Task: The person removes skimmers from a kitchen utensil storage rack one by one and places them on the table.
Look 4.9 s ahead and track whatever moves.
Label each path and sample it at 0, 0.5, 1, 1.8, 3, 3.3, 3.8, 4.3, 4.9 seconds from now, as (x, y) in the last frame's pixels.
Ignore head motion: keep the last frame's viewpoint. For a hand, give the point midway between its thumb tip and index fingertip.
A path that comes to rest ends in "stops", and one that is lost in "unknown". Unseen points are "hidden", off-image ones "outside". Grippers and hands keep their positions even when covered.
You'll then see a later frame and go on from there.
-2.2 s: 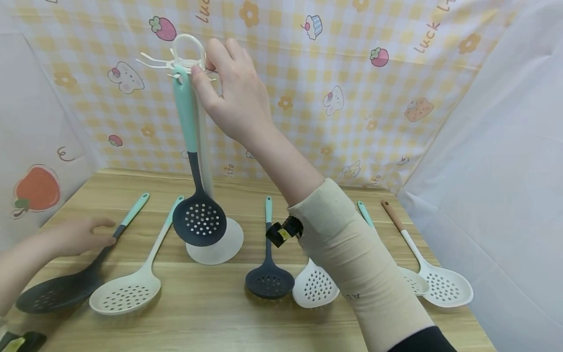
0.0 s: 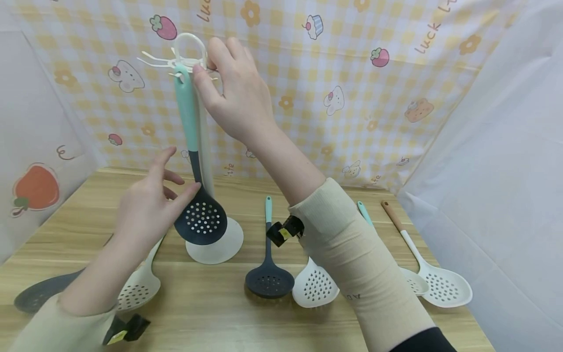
dark round skimmer with mint handle: (195, 167) (197, 167) (198, 167) (194, 169) (161, 168) (143, 168) (119, 168) (95, 172) (74, 173)
left hand: (182, 166) (189, 170) (194, 169) (191, 171) (161, 175) (142, 176) (116, 173) (92, 176) (71, 174)

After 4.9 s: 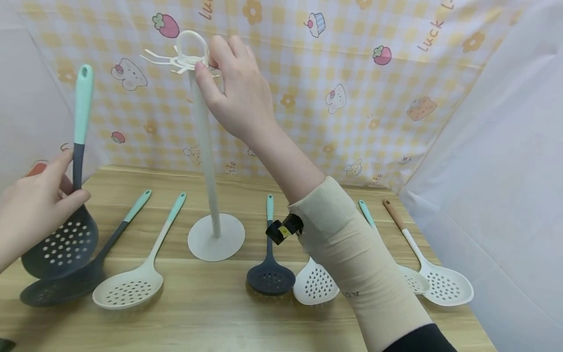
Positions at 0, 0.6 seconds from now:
dark round skimmer with mint handle: (77, 170) (67, 175)
left hand: (75, 171) (62, 173)

